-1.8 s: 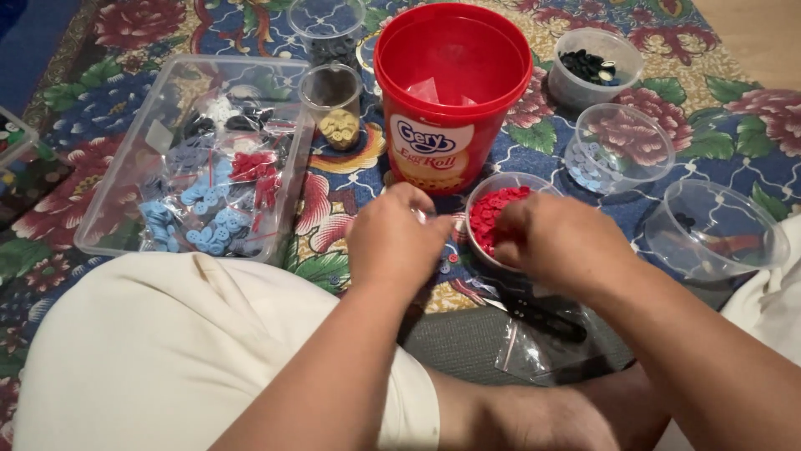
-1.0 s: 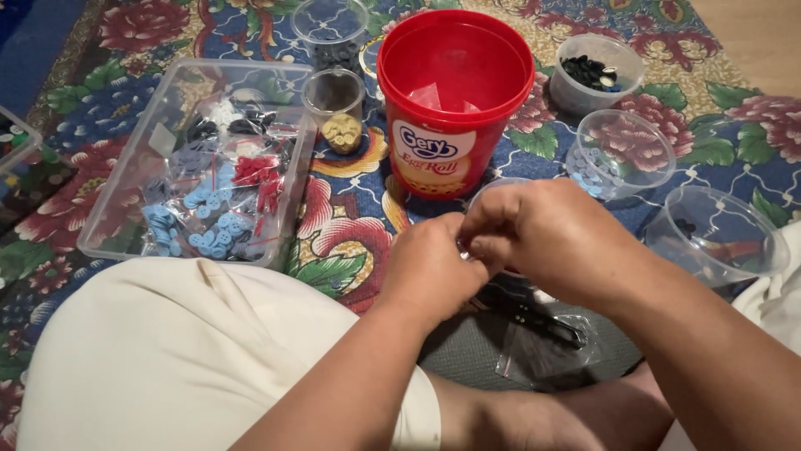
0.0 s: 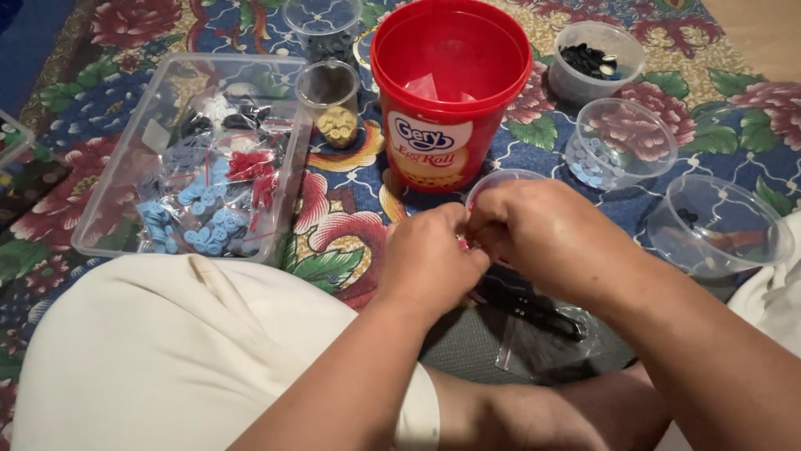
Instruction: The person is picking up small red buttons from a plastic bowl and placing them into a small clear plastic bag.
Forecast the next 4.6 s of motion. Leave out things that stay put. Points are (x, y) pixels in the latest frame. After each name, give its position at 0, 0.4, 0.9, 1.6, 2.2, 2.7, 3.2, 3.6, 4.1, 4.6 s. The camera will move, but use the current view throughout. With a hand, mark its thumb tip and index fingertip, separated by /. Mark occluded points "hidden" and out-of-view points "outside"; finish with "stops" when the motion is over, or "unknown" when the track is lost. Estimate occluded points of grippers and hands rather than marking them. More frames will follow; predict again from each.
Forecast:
small zip bag of red buttons: (463, 242) (473, 243) (487, 245) (487, 263) (486, 248) (477, 227) (246, 160) (248, 167) stops
red Gery egg roll bucket: (447, 98) (447, 98) (447, 98) (447, 98) (447, 98) (447, 98) (447, 98) (428, 106) (450, 130) (453, 135)
left hand: (474, 256)/(466, 234) (482, 253)/(476, 237) (500, 270)/(510, 238) (488, 240)/(499, 239) (487, 231)/(496, 232) (461, 212)/(468, 212) (258, 144)/(167, 155) (397, 167)/(342, 138) (423, 202)/(370, 150) (422, 207)/(377, 155)
right hand: (483, 245)/(474, 242) (481, 248)/(460, 239) (514, 241)/(487, 226) (510, 224)/(508, 202) (509, 235)/(508, 249) (502, 214)/(491, 220) (462, 152)/(456, 64) (450, 201)/(455, 189) (432, 174)/(445, 165) (429, 190)/(454, 193)

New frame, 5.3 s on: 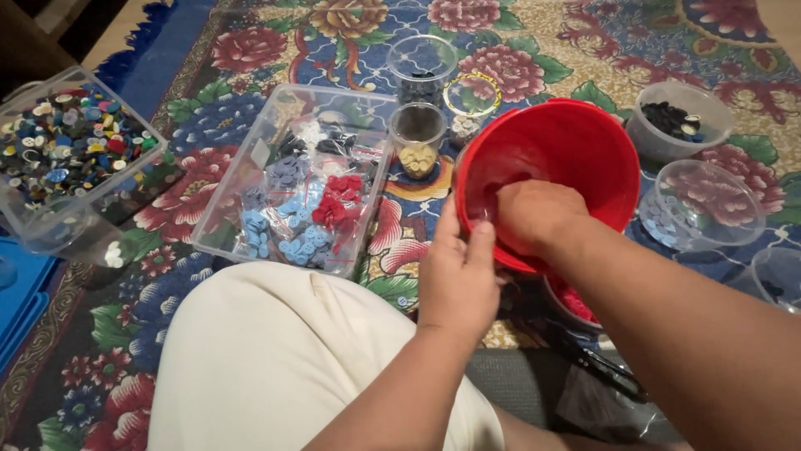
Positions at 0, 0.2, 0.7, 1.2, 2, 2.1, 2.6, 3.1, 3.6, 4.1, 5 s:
red Gery egg roll bucket: (544, 185) (536, 187) (527, 186) (535, 185) (568, 159) stops
bunch of empty clear zip bags: hidden (482, 213) (488, 205) (651, 255) (613, 393) (589, 398) (594, 395) (596, 399) (623, 405) stops
small clear zip bag: hidden hidden hidden hidden hidden hidden hidden (563, 334) (541, 311) (554, 310) (556, 318)
left hand: (485, 229)/(463, 192) (467, 215)/(456, 202) (462, 218)/(455, 151) (477, 226)/(458, 173) (590, 321)/(562, 325) (580, 306)/(550, 307) (552, 363)/(553, 361) (563, 364)/(566, 363) (554, 302)/(550, 322) (574, 321)/(572, 330) (576, 334)/(568, 263)
right hand: (509, 218)/(516, 227) (499, 221)/(498, 228) (504, 199)/(505, 197) (608, 271)/(615, 232) (556, 351)/(552, 318) (568, 350)/(554, 336) (577, 334)/(590, 354) (600, 310)/(582, 303) (560, 332)/(558, 311) (584, 317)/(575, 312) (576, 329)/(559, 320)

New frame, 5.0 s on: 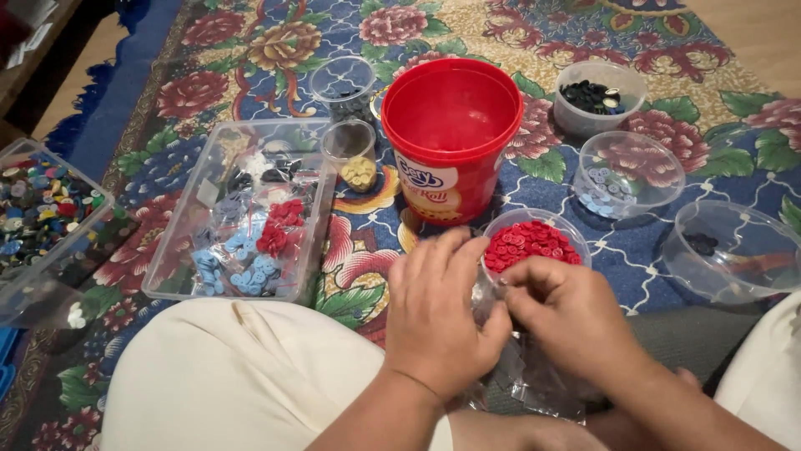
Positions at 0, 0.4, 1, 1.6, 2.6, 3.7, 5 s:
small clear zip bag: (488, 293) (492, 299) (468, 275) (486, 279) (483, 264) (471, 245) (495, 254)
left hand: (500, 305)/(480, 239) (499, 318)/(496, 280) (479, 297)/(464, 247) (497, 302)/(486, 253) (498, 279)/(483, 237) (483, 261)/(465, 226) (498, 270)/(487, 233)
right hand: (516, 300)/(501, 295) (509, 298)/(502, 301) (526, 265)/(527, 263) (487, 283)/(495, 280) (507, 258)/(506, 255) (529, 244)/(520, 233) (500, 245)/(492, 236)

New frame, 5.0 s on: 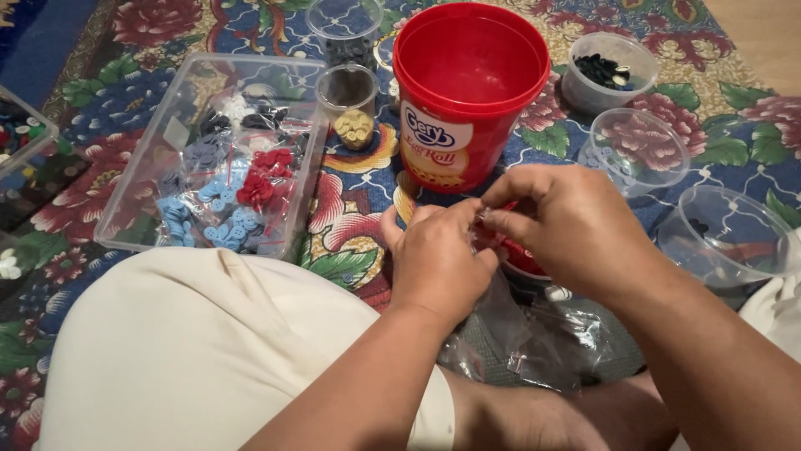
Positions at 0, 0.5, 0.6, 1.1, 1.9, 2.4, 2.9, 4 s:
small clear zip bag: (483, 234) (448, 216) (468, 224) (483, 236) (472, 225) (487, 233) (484, 222) (484, 218)
left hand: (486, 251)/(477, 212) (460, 226)/(438, 195) (474, 234)/(459, 200) (495, 253)/(482, 209) (478, 242)/(465, 203) (501, 251)/(487, 211) (483, 236)/(481, 200) (495, 237)/(484, 200)
right hand: (495, 224)/(487, 214) (529, 243)/(521, 234) (515, 225)/(511, 221) (503, 231)/(489, 226) (524, 227)/(516, 219) (492, 234)/(489, 224) (499, 222)/(499, 224) (511, 221)/(489, 224)

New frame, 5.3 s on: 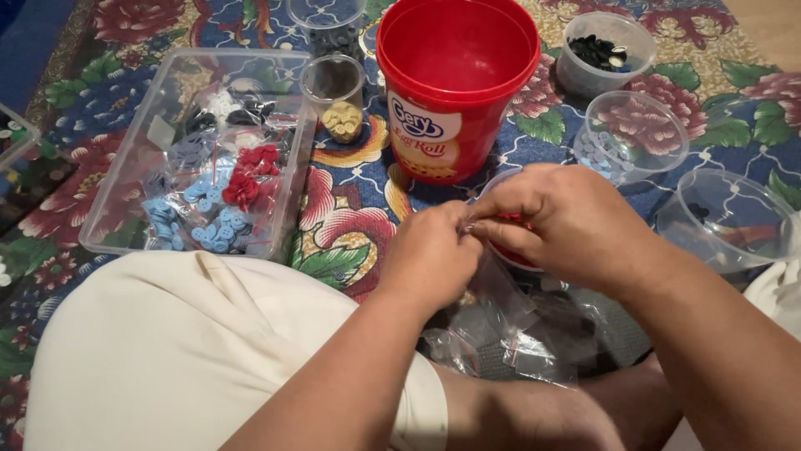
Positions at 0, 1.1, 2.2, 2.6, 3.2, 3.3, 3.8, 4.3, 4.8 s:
small clear zip bag: (467, 228) (406, 173) (492, 225) (411, 169) (479, 217) (485, 221) (464, 200) (453, 204) (464, 207)
left hand: (464, 242)/(469, 231) (436, 184)/(399, 157) (497, 244)/(492, 220) (426, 174)/(403, 144) (488, 230)/(484, 200) (492, 232)/(486, 215) (465, 207)/(461, 179) (467, 215)/(449, 185) (472, 215)/(459, 182)
right hand: (487, 233)/(478, 219) (523, 245)/(515, 231) (513, 224)/(496, 219) (526, 254)/(514, 240) (501, 208)/(492, 205) (493, 205)/(488, 204) (518, 199)/(516, 193) (518, 221)/(521, 219) (512, 200)/(504, 188)

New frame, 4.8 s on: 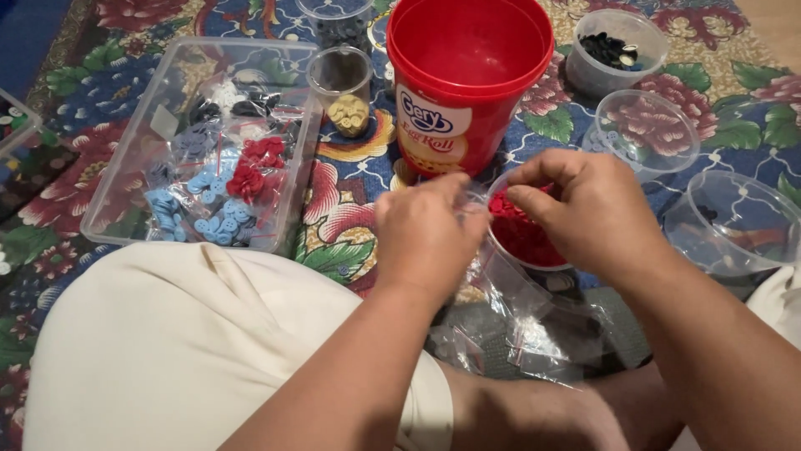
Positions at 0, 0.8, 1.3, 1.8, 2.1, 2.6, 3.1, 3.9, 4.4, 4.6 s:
small clear zip bag: (472, 207) (485, 218) (492, 224) (438, 189) (472, 210) (493, 228) (494, 220) (495, 240) (494, 236) (494, 231)
left hand: (480, 215)/(467, 182) (490, 237)/(477, 208) (494, 237)/(491, 220) (453, 204)/(432, 168) (472, 217)/(460, 192) (497, 240)/(495, 227) (514, 243)/(504, 204) (512, 206)/(517, 210) (497, 213)/(498, 218) (494, 209)/(496, 216)
right hand: (521, 200)/(513, 189) (545, 206)/(537, 202) (509, 225)/(502, 214) (521, 253)/(516, 240) (535, 218)/(533, 210) (502, 225)/(499, 217) (513, 208)/(512, 219) (528, 211)/(521, 218) (528, 219)/(519, 229) (522, 216)/(517, 228)

